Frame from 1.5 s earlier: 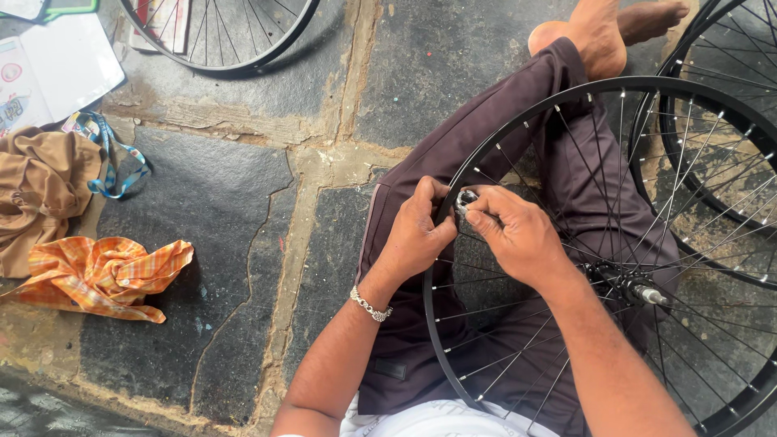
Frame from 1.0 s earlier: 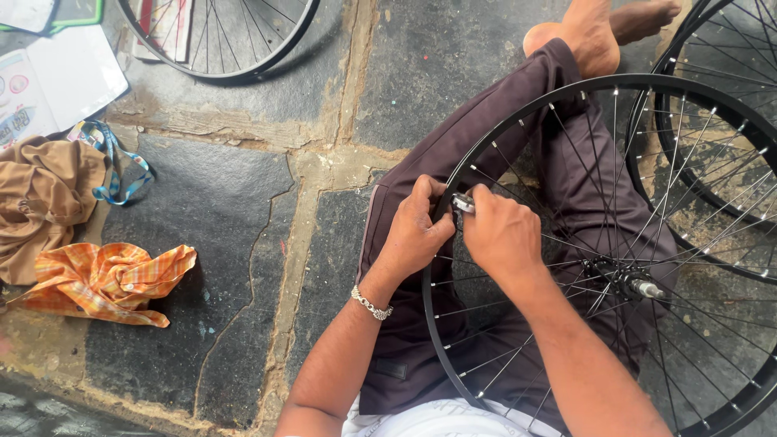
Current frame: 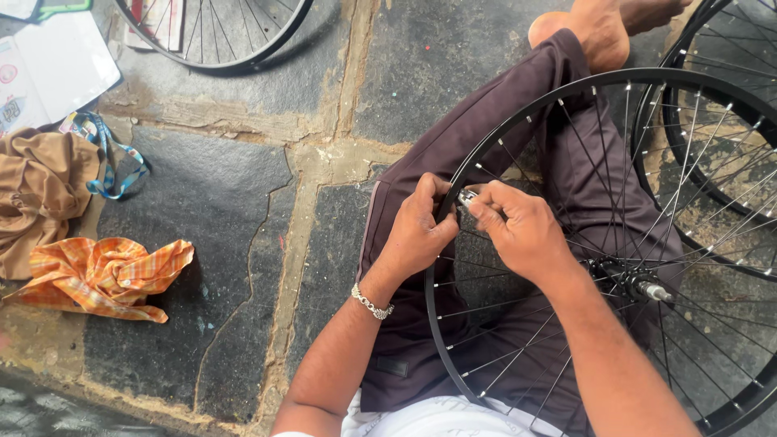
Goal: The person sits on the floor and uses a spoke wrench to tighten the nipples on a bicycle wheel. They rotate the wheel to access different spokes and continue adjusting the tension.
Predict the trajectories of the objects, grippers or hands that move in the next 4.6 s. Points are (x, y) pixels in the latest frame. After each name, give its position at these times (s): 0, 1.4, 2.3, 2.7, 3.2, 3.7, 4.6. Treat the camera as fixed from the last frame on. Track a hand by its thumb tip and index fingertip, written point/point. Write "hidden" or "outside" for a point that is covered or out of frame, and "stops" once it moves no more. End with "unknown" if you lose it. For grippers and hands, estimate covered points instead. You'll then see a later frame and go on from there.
right hand: (471, 209)/(479, 206) (468, 211)/(477, 208) (468, 216)/(477, 195) (473, 209)/(480, 202) (470, 203)/(484, 190) stops

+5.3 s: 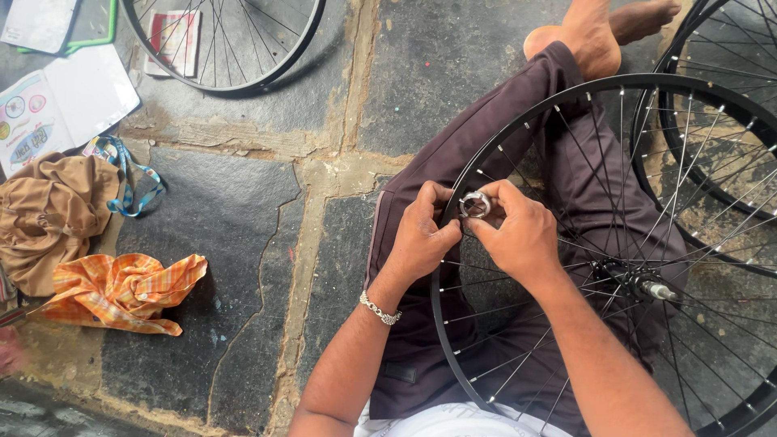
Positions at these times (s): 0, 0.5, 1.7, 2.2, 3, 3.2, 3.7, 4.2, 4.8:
round silver spoke wrench: (475, 205) (488, 185) (448, 230) (453, 230) (454, 228) (454, 228) (455, 232) stops
black spoked bicycle wheel: (631, 278) (627, 279) (612, 282) stops
left hand: (458, 221)/(452, 201) (433, 217)/(443, 205) (433, 211)/(452, 204) (431, 212)/(449, 204) stops
right hand: (467, 220)/(480, 200) (487, 191)/(494, 189) (451, 231)/(454, 232) (453, 243)/(454, 211) (451, 241)/(456, 210) (457, 238)/(453, 223) (450, 243)/(468, 235) (454, 250)/(457, 231) (456, 240)/(463, 229)

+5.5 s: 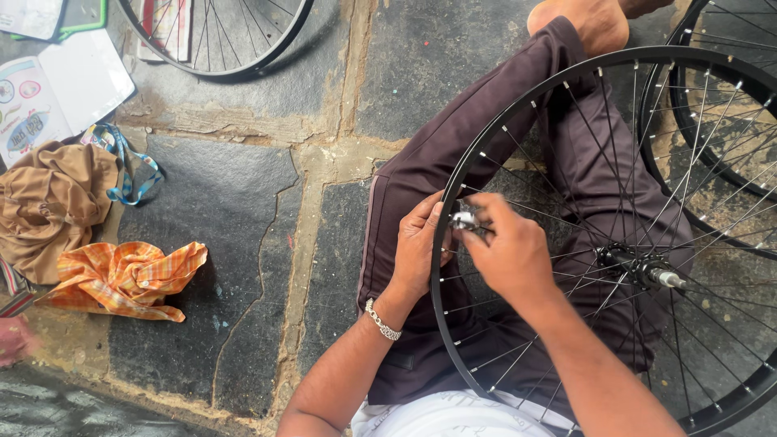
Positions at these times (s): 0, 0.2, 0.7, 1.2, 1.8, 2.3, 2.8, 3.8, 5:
round silver spoke wrench: (465, 220) (461, 222) (462, 222) (462, 223) (461, 223) (460, 223) (470, 229) (449, 247) (445, 247)
black spoked bicycle wheel: (635, 265) (636, 264) (635, 265) (635, 265) (633, 266) (632, 266) (630, 263) (620, 265) (615, 260)
left hand: (439, 205)/(454, 189) (437, 206)/(453, 190) (439, 207)/(456, 192) (437, 206)/(453, 190) (437, 209)/(453, 193) (437, 209)/(453, 193) (426, 232)/(440, 230) (427, 236)/(444, 217) (421, 232)/(441, 215)
right hand: (464, 232)/(474, 211) (463, 228)/(469, 213) (471, 230)/(472, 231) (465, 225)/(471, 216) (464, 240)/(470, 221) (455, 240)/(466, 229) (470, 240)/(482, 227) (454, 237)/(455, 231) (454, 260)/(455, 246)

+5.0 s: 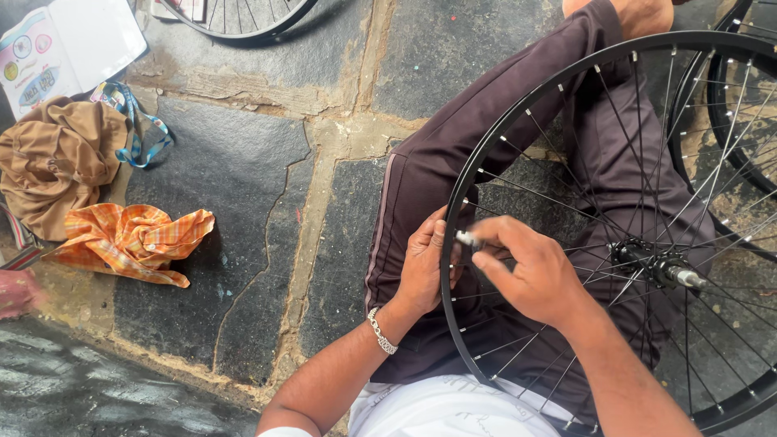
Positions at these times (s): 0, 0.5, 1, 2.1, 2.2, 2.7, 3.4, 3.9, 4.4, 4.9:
round silver spoke wrench: (467, 239) (469, 240) (469, 242) (469, 241) (468, 241) (469, 241) (498, 251) (479, 239) (478, 239) (485, 238)
black spoked bicycle wheel: (652, 263) (655, 260) (655, 263) (654, 263) (654, 264) (651, 262) (683, 286) (662, 259) (664, 260) (672, 261)
left hand: (441, 222)/(462, 204) (442, 222)/(462, 205) (442, 223)/(461, 205) (444, 227)/(460, 209) (443, 226)/(461, 207) (442, 224)/(460, 205) (471, 229)/(487, 213) (453, 221)/(467, 202) (453, 224)/(468, 204) (463, 223)/(472, 205)
right hand: (477, 254)/(478, 239) (469, 243)/(481, 238) (472, 247)/(486, 239) (492, 264)/(483, 252) (492, 263)/(485, 256) (473, 253)/(485, 237) (497, 255)/(507, 241) (496, 258)/(490, 244) (482, 243)/(487, 226) (488, 249)/(501, 234)

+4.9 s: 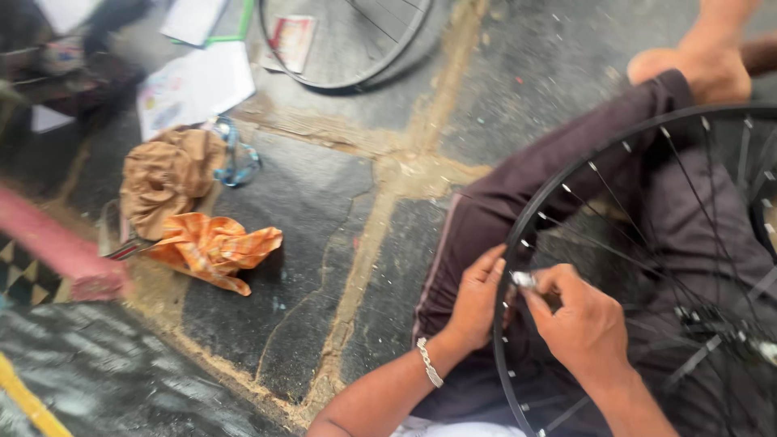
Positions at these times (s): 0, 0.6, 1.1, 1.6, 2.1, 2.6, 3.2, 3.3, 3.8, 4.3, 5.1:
round silver spoke wrench: (524, 280) (527, 280) (524, 276) (525, 273) (530, 257) (594, 212) (539, 230) stops
black spoked bicycle wheel: (724, 335) (726, 334) (722, 328) (719, 326) (721, 324) (702, 322) (711, 348) stops
left hand: (503, 263)/(513, 248) (504, 262)/(521, 249) (502, 256)/(518, 240) (500, 256)/(514, 241) (501, 249)/(516, 233) (513, 191)/(531, 184) (517, 217)/(539, 219) (516, 216)/(538, 217) (515, 215)/(522, 227) stops
right hand: (526, 291)/(541, 279) (534, 299)/(534, 286) (525, 278)/(539, 274) (531, 286)/(538, 265) (538, 256)/(549, 256) (592, 222)/(599, 222) (545, 234)/(554, 224) (546, 230)/(553, 215) (547, 227)/(552, 217) (550, 231)/(551, 217) (548, 237)/(549, 226)

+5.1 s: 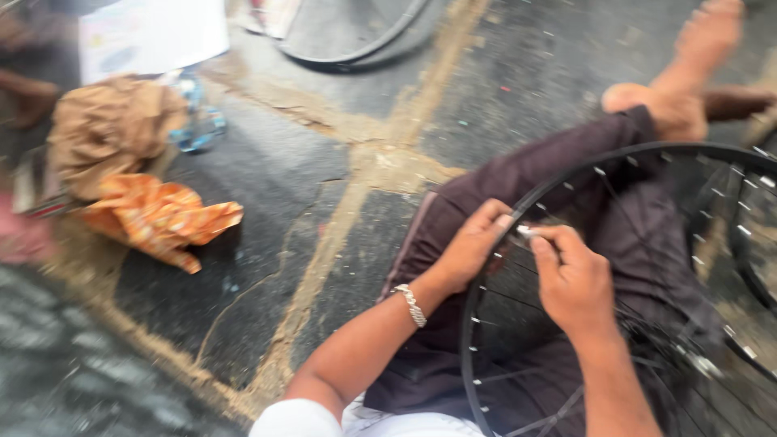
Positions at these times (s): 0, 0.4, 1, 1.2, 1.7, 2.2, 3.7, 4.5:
right hand: (538, 238)/(538, 228) (524, 237)/(543, 225) (529, 240)/(533, 227) (524, 237)/(542, 225) (532, 237)/(537, 228) (526, 245)/(545, 213) stops

